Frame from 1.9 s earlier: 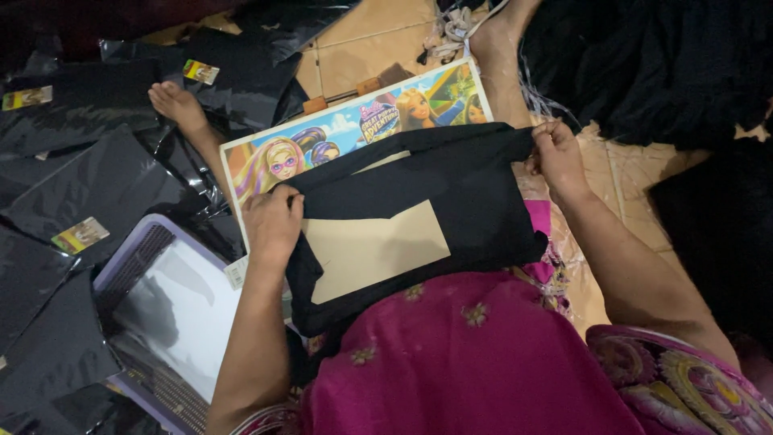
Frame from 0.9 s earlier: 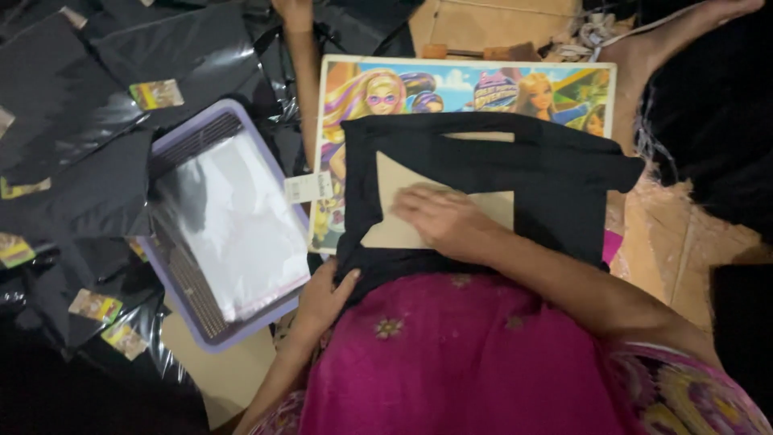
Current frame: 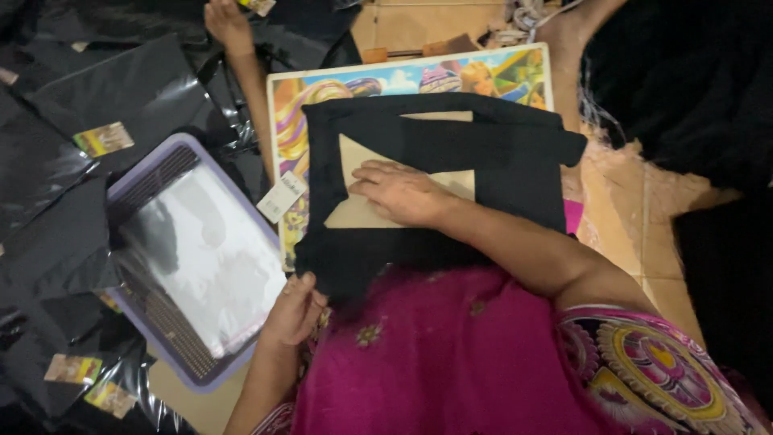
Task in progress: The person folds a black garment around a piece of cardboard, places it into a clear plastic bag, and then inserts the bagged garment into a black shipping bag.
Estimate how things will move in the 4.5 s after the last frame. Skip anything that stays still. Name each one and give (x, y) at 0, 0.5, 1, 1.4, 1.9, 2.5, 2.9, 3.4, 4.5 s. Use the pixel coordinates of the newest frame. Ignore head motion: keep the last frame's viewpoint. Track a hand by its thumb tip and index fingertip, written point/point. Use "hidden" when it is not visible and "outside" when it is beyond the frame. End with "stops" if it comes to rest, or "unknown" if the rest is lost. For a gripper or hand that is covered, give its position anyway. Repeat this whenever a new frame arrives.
black garment: (435, 169) (446, 168) (452, 171) (443, 170) (445, 167) (446, 171) (447, 169) (449, 169) (451, 179)
left hand: (311, 276)/(316, 294) (304, 259)/(336, 240) (308, 201)/(347, 198) (326, 200)/(340, 211) (319, 191)/(335, 209) (336, 191)/(340, 200) (342, 192)/(343, 184) (346, 210)/(344, 207) (385, 209)/(372, 173)
right hand: (370, 207)/(353, 195) (512, 246)/(498, 215) (587, 200)/(592, 180) (601, 177)/(607, 159) (382, 235)/(379, 229) (549, 168)/(547, 144) (546, 192)/(550, 166) (566, 182)/(577, 154) (616, 171)/(618, 157)

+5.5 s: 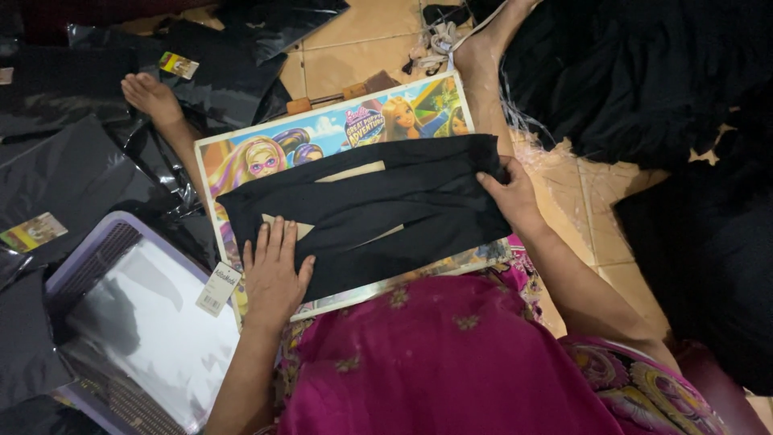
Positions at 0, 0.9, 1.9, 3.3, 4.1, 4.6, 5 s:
black garment: (368, 211) (371, 212) (363, 220) (363, 179) (365, 208) (409, 188) (448, 199)
tan cardboard sheet: (296, 228) (327, 216) (289, 229) (310, 164) hidden hidden hidden
left hand: (315, 256)/(294, 222) (359, 240)/(340, 204) (372, 272)/(372, 238) (329, 281)/(322, 253) (387, 243)/(360, 201) (196, 319)/(192, 312) (212, 362)/(206, 353)
right hand: (475, 173)/(489, 160) (435, 190)/(441, 165) (546, 158)/(565, 116) (429, 166)/(437, 166) (376, 226)/(379, 201) (438, 204)/(434, 189) (488, 214)/(478, 197)

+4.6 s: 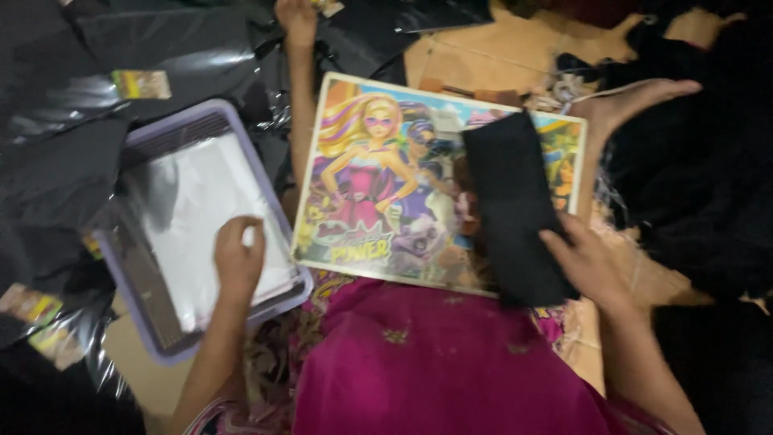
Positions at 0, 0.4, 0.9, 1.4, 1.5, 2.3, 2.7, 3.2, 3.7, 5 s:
black garment: (519, 208) (556, 233) (608, 269) (612, 275) (614, 272) (604, 286) (550, 257) (505, 259) (523, 227) (499, 216)
clear plastic bag: hidden (211, 224) (222, 219) (216, 217) (217, 217) (402, 144) (402, 161) (362, 146) (397, 130) (437, 149)
left hand: (265, 232)/(264, 225) (245, 279)/(241, 268) (246, 283)/(243, 275) (228, 262)/(231, 265) (231, 234)/(233, 238) (445, 178)/(441, 180) (463, 161)/(460, 165) (454, 156)/(449, 152) (444, 162)/(438, 160) (436, 203)/(433, 199)
right hand: (542, 234)/(542, 219) (595, 263)/(588, 244) (658, 304)/(641, 287) (660, 305)/(645, 286) (663, 301)/(650, 276) (643, 309)/(630, 292) (581, 262)/(565, 247) (531, 257)/(515, 241) (546, 233)/(536, 221) (524, 225)/(518, 218)

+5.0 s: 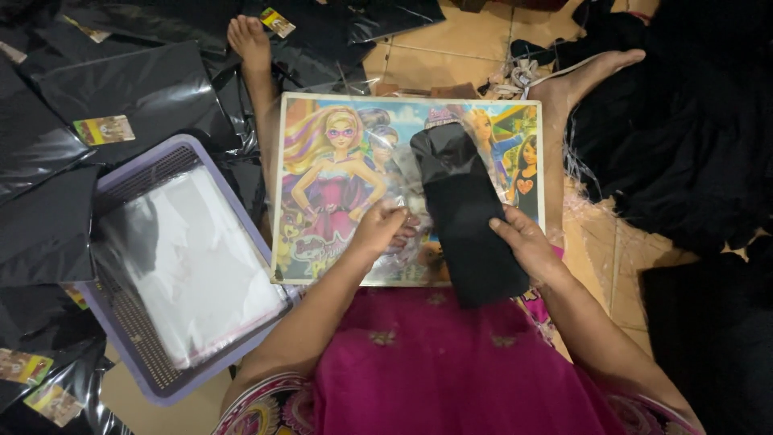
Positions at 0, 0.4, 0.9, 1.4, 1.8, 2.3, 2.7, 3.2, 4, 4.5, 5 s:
black garment: (469, 214) (460, 199) (444, 203) (443, 205) (445, 205) (432, 195) (423, 192) (435, 192) (431, 193) (429, 217) (431, 214)
tan cardboard sheet: hidden hidden hidden hidden hidden hidden hidden (425, 157) (420, 152) (427, 175) (433, 174)
clear plastic bag: (399, 157) (403, 150) (405, 138) (405, 139) (403, 131) (372, 138) (369, 138) (378, 133) (387, 134) (420, 148) (425, 162)
left hand: (406, 210)/(404, 206) (398, 219)/(400, 215) (380, 213)/(381, 206) (399, 221)/(390, 203) (401, 221)/(399, 221) (396, 221)/(397, 227) (391, 224)/(392, 221) (395, 233)/(394, 225) (382, 230)/(379, 217) (369, 245)/(372, 240) (364, 241)/(372, 242)
right hand: (493, 219)/(488, 213) (482, 212)/(482, 196) (485, 205)/(483, 196) (490, 211)/(488, 197) (442, 208)/(436, 190) (396, 177)/(397, 131) (376, 197)/(371, 150) (433, 222)/(434, 185) (477, 181)/(489, 154) (485, 223)/(484, 228) (494, 231)/(487, 230)

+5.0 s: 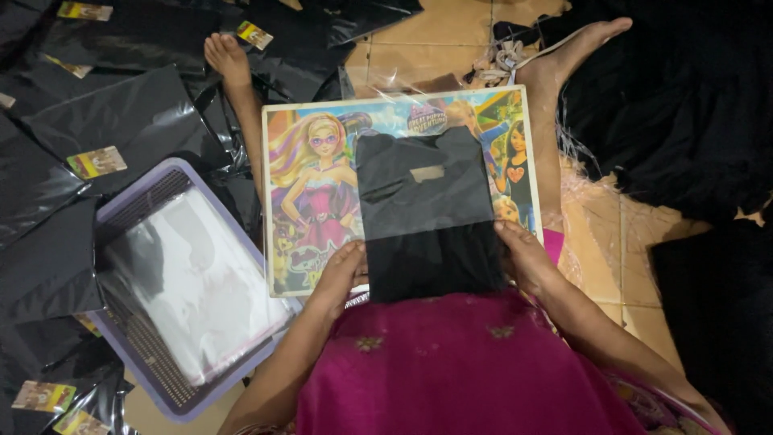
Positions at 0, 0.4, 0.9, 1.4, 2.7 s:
black garment: (429, 215) (423, 215) (438, 96) (437, 123) (453, 137)
clear plastic bag: (417, 163) (419, 191) (438, 107) (439, 142) (456, 155)
left hand: (363, 249)/(372, 248) (367, 270)/(370, 267) (304, 111)/(307, 119) (369, 226)/(375, 227) (419, 229)/(435, 215)
right hand: (495, 226)/(488, 226) (496, 250)/(491, 249) (593, 49)/(589, 59) (560, 165)/(559, 169) (442, 261)/(447, 251)

